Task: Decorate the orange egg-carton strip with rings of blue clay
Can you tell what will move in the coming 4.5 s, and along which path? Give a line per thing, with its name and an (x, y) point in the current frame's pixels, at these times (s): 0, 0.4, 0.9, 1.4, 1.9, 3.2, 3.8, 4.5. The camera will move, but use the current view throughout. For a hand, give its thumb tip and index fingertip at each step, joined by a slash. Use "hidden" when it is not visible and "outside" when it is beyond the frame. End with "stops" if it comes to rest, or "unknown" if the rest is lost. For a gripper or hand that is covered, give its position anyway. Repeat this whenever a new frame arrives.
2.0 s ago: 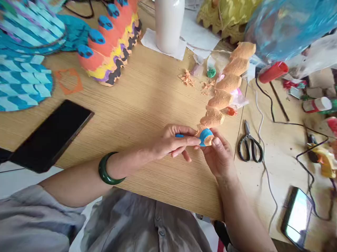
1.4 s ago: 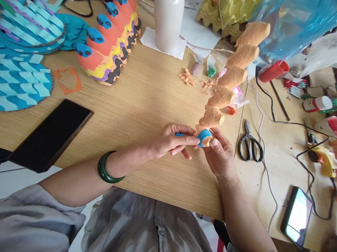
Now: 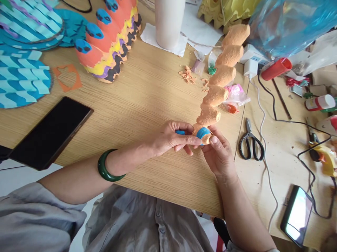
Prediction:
orange egg-carton strip: (219, 85) (230, 85) (212, 83) (219, 79) (213, 79) (215, 97) (226, 84) (231, 94)
left hand: (205, 142)/(198, 142) (203, 143)/(197, 145) (202, 147)/(196, 144) (204, 148)/(196, 141) (200, 138)/(195, 139) (205, 144)/(205, 141) (211, 147)/(199, 150) (210, 136)/(199, 148)
right hand: (211, 136)/(204, 125) (207, 144)/(208, 122) (194, 152)/(209, 126) (193, 146)/(204, 123) (192, 147)/(207, 122) (215, 132)/(210, 133) (215, 135)/(208, 139) (219, 134)/(209, 138)

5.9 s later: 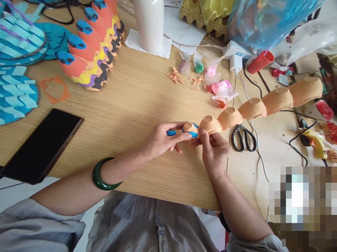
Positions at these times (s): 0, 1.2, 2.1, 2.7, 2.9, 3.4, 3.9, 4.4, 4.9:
orange egg-carton strip: (253, 109) (254, 124) (249, 123) (242, 111) (241, 109) (232, 108) (226, 111) (227, 104) (226, 101)
left hand: (194, 136)/(192, 125) (194, 139)/(194, 129) (195, 137)/(193, 124) (194, 133)/(194, 130) (194, 134)/(194, 129) (195, 139)/(195, 131) (195, 144)/(195, 116) (195, 146)/(200, 126) (195, 146)/(202, 130)
right hand: (200, 128)/(198, 143) (198, 134)/(196, 146) (199, 134)/(196, 144) (202, 130)/(198, 141) (203, 129)/(199, 137) (209, 129)/(201, 136) (211, 128)/(204, 134) (210, 132)/(203, 135) (212, 134)/(209, 130)

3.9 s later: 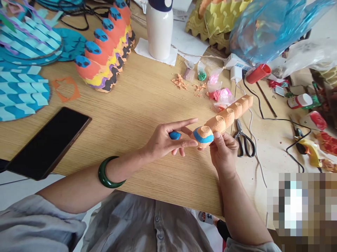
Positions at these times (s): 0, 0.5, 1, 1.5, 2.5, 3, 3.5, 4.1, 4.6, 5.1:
orange egg-carton strip: (227, 117) (230, 111) (228, 108) (213, 113) (248, 91) (239, 94) (223, 101) (214, 94) (206, 96) (203, 112)
lump of blue clay: (175, 135) (177, 140) (177, 140) (178, 142) (181, 142) (179, 139) (178, 139) (180, 146) (180, 142) (175, 134)
left hand: (199, 147)/(198, 121) (199, 148)/(203, 130) (199, 149)/(204, 134) (200, 159)/(206, 142) (201, 149)/(197, 151) (201, 144)/(193, 147) (200, 148)/(188, 147) (197, 141)/(194, 147) (201, 151)/(194, 150) (198, 137)/(184, 145)
right hand: (214, 133)/(206, 138) (213, 136)/(206, 139) (215, 138)/(212, 134) (211, 143)/(204, 142) (210, 145)/(206, 138) (205, 146)/(200, 139) (197, 150)/(193, 142) (202, 143)/(196, 140) (196, 148)/(193, 148) (202, 138)/(196, 141)

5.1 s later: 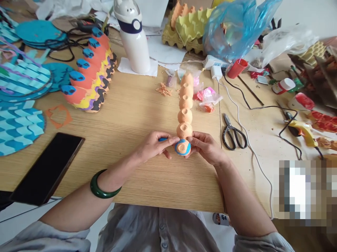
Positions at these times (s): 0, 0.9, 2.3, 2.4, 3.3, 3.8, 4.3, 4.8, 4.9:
lump of blue clay: (163, 139) (162, 134) (180, 138) (166, 144) (180, 131) (180, 135) (166, 151) (182, 143) (181, 137)
left hand: (183, 138)/(174, 148) (164, 125)/(173, 112) (142, 111)/(177, 113) (141, 112)/(178, 113) (138, 114)/(184, 118) (178, 137)/(181, 129) (147, 114)/(182, 117) (165, 127)/(188, 125) (178, 137)/(187, 129)
right hand: (187, 138)/(184, 142) (187, 139)/(184, 133) (177, 145)/(176, 141) (173, 149)/(168, 150) (185, 138)/(181, 134) (184, 140)/(186, 130) (166, 156)/(162, 146) (175, 146)/(176, 136) (177, 143)/(178, 131)

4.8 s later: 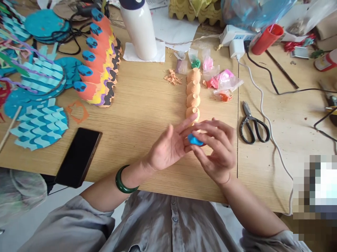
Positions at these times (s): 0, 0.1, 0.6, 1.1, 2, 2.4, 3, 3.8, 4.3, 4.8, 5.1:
lump of blue clay: (195, 140) (193, 134) (191, 133) (186, 135) (174, 124) (176, 121) (184, 127) (185, 126) (183, 125) (186, 127) (188, 133)
left hand: (176, 124)/(202, 120) (191, 134)/(201, 124) (193, 134)/(197, 126) (188, 128)/(193, 132) (180, 128)/(178, 114) (177, 127)/(179, 113) (185, 130)/(193, 121) (185, 131)/(193, 120) (184, 131)/(193, 118) (183, 129)/(186, 107) (189, 139)/(192, 130)
right hand: (188, 142)/(189, 133) (190, 139)/(191, 127) (195, 135)/(194, 137) (193, 137)/(190, 134) (234, 119)/(199, 110) (238, 114)/(204, 108) (246, 118)/(190, 113) (234, 115)/(183, 125) (235, 117)/(185, 121) (233, 115)/(192, 118) (205, 128)/(202, 145)

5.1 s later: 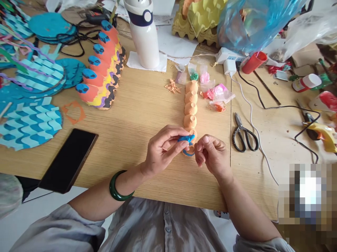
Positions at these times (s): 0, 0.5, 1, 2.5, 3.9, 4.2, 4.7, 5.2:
orange egg-carton strip: (191, 114) (191, 114) (191, 114) (191, 114) (192, 109) (190, 102) (193, 98) (190, 97)
lump of blue clay: (186, 139) (190, 143) (187, 142) (173, 138) (174, 145) (175, 147) (172, 141) (173, 145)
small piece of blue clay: hidden hidden hidden (205, 130) (197, 136) (195, 139) (188, 140) (187, 138)
left hand: (187, 145)/(190, 136) (188, 140)/(195, 136) (193, 144)/(197, 137) (183, 129)/(187, 122) (188, 138)/(188, 140) (187, 138)/(190, 137) (188, 135)/(189, 138) (185, 136)/(187, 135)
right hand: (202, 135)/(198, 151) (203, 140)/(201, 135) (189, 148)/(186, 140) (202, 132)/(202, 126) (197, 135)/(197, 136) (194, 140)/(195, 139) (190, 142)/(190, 141) (192, 140)/(188, 139)

